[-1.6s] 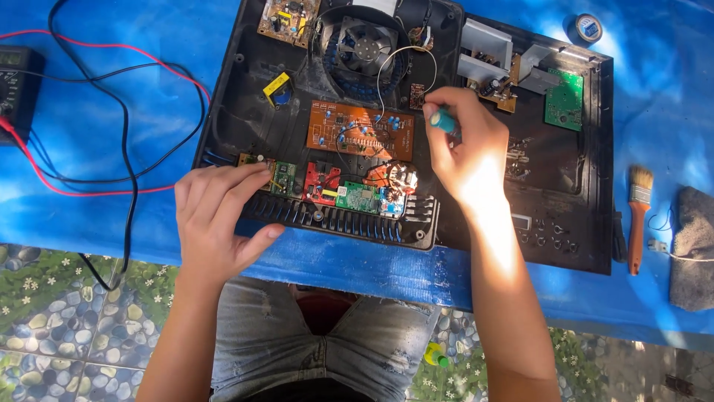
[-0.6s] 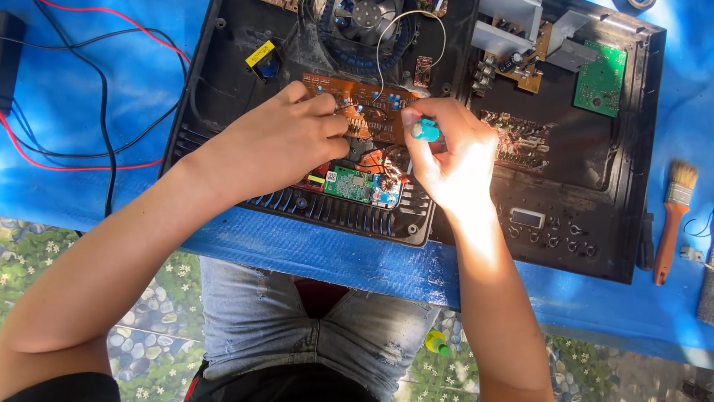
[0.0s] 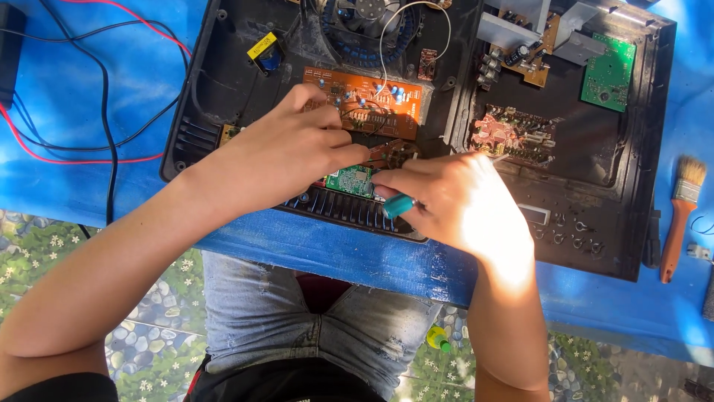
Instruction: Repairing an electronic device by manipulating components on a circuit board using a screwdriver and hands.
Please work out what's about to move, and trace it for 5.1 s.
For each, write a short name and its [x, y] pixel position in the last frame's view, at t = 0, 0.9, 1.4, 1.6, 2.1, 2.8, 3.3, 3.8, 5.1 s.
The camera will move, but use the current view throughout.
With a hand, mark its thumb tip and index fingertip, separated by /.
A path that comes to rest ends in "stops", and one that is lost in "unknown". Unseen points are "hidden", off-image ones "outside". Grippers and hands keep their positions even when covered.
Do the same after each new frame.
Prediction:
teal screwdriver: [402, 203] [384, 214] [385, 215] [385, 216] [384, 215] [375, 200] [372, 202] [370, 204] [365, 204]
left hand: [326, 173]/[355, 154] [339, 158]/[347, 149] [321, 167]/[345, 158] [329, 167]/[346, 167] [349, 169]/[350, 171] [341, 168]/[348, 157] [337, 156]/[343, 152] [331, 147]/[332, 145] [345, 156]/[347, 148]
right hand: [398, 198]/[382, 178] [397, 221]/[369, 188] [398, 222]/[371, 190] [401, 222]/[370, 192] [403, 220]/[380, 201] [380, 206]/[375, 174] [371, 205]/[374, 171] [371, 203]/[371, 167] [375, 203]/[381, 169]

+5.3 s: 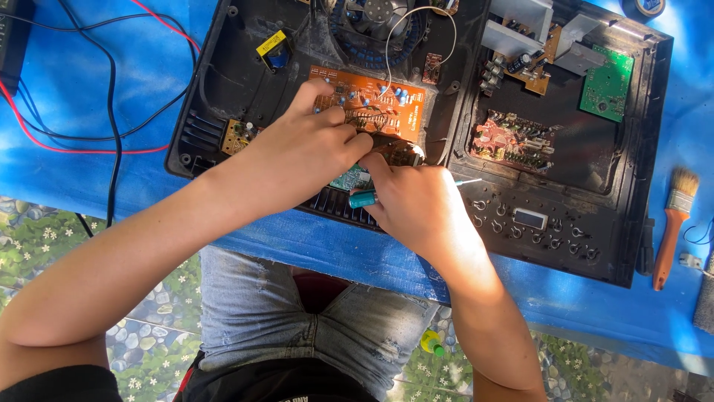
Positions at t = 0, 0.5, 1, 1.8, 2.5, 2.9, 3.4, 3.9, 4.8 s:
teal screwdriver: [367, 199] [368, 201] [369, 200] [494, 147] [495, 138] [492, 147] [482, 183] [415, 174] [411, 178]
left hand: [335, 155]/[348, 147] [339, 158]/[354, 152] [319, 174]/[327, 158] [330, 199]/[342, 181] [333, 204]/[342, 183] [338, 208]/[353, 172] [334, 205]/[352, 170] [334, 206]/[349, 174] [334, 205]/[347, 175]
right hand: [376, 200]/[381, 166] [369, 198]/[376, 173] [369, 200]/[363, 163] [457, 129]/[479, 102] [465, 130]/[474, 103] [470, 132]/[472, 142] [511, 188]/[484, 161] [371, 178]/[395, 168] [368, 162]/[399, 168]

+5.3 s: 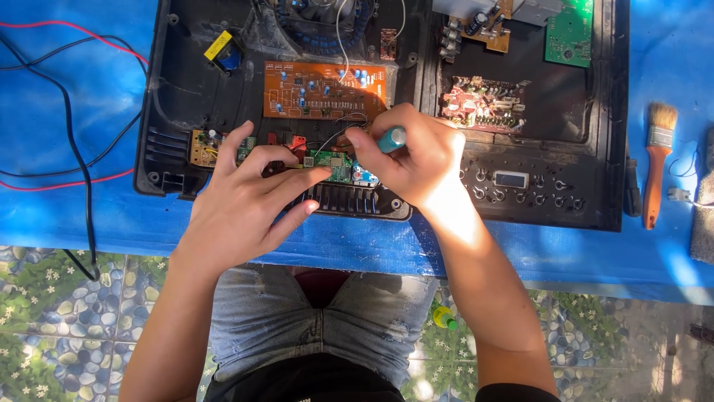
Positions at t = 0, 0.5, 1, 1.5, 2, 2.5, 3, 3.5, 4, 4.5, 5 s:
teal screwdriver: [390, 141] [390, 138] [393, 125] [394, 121] [394, 122] [386, 124] [388, 126] [387, 129] [385, 133] [384, 138] [389, 149]
right hand: [349, 132]/[376, 138] [352, 128]/[376, 136] [373, 101]/[390, 121] [377, 99]/[388, 116] [394, 84]/[399, 112] [379, 89]/[389, 119] [382, 95]/[386, 113] [384, 94]/[390, 112] [378, 104]/[392, 118] [365, 117]/[385, 125] [375, 135]/[394, 137]

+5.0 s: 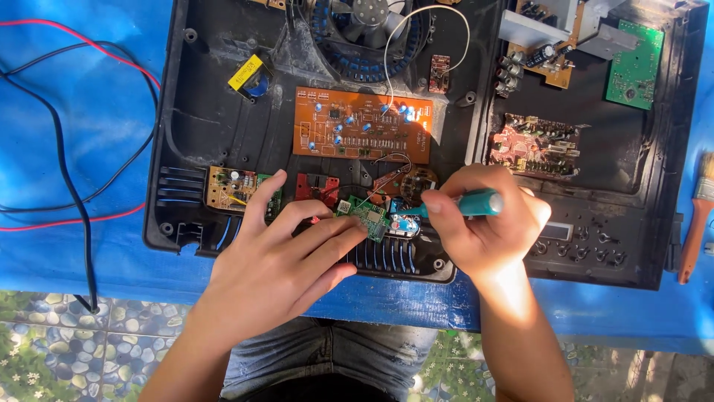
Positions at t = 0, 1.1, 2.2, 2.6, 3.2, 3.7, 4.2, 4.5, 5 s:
teal screwdriver: [444, 207] [452, 218] [457, 191] [459, 190] [460, 194] [479, 197] [453, 205] [446, 220] [454, 234]
small green circuit board with white connector: [366, 217] [369, 223] [369, 231] [368, 230] [360, 224] [358, 218] [359, 219] [364, 220] [372, 221]
left hand: [352, 267]/[360, 231] [355, 269]/[361, 235] [351, 276]/[359, 242] [348, 268]/[355, 237] [350, 250]/[358, 212] [347, 244]/[359, 212] [356, 244]/[361, 204] [363, 244]/[366, 201] [365, 247]/[367, 203]
right hand: [429, 187]/[451, 193] [441, 197]/[450, 201] [459, 153]/[458, 179] [468, 153]/[462, 175] [472, 156]/[463, 175] [490, 163]/[479, 176] [444, 176]/[452, 186] [436, 192]/[449, 201] [444, 209]/[453, 214]

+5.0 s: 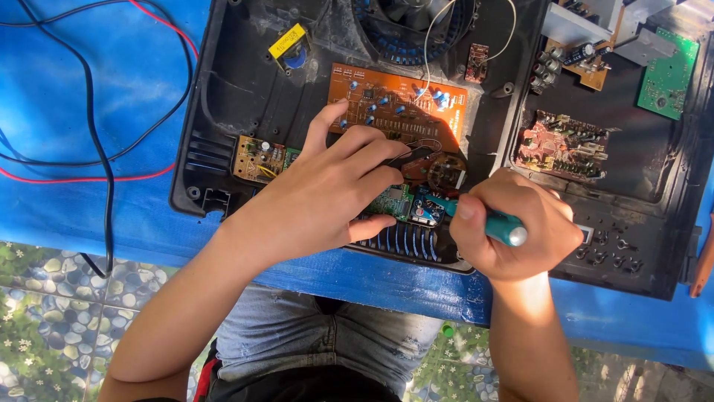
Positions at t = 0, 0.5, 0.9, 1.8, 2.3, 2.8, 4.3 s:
teal screwdriver: [477, 218] [513, 236] [556, 266] [507, 244] [466, 213] [550, 244] [498, 164]
left hand: [382, 226]/[389, 182] [386, 215]/[385, 190] [402, 216]/[388, 189] [411, 233]/[385, 185] [413, 226]/[386, 191] [414, 211]/[394, 199] [395, 174]/[428, 120]
right hand: [470, 192]/[478, 198] [520, 213]/[526, 224] [593, 293]/[575, 249] [502, 229]/[508, 225] [442, 193]/[461, 197] [572, 246]/[564, 231] [464, 170]/[485, 154]

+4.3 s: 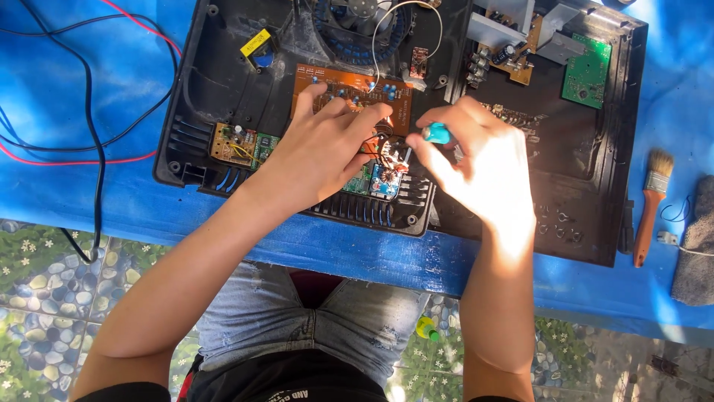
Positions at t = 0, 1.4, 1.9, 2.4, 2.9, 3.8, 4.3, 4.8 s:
teal screwdriver: [436, 133] [467, 130] [470, 131] [468, 134] [467, 134] [471, 135] [477, 135] [483, 133]
round orange circuit board with coil: [396, 152] [431, 124] [433, 122] [431, 123] [430, 124] [431, 120] [437, 119] [444, 114]
left hand: [360, 158]/[380, 105] [360, 156]/[378, 113] [345, 143]/[375, 115] [353, 155]/[380, 117] [357, 155]/[385, 115] [377, 180]/[378, 155] [375, 178]/[379, 158] [374, 180]/[368, 164]
right hand: [410, 140]/[425, 126] [444, 133]/[454, 116] [445, 130]/[457, 112] [443, 131]/[452, 115] [443, 133]/[452, 117] [447, 131]/[456, 114] [452, 128]/[462, 112] [458, 123]/[467, 107]

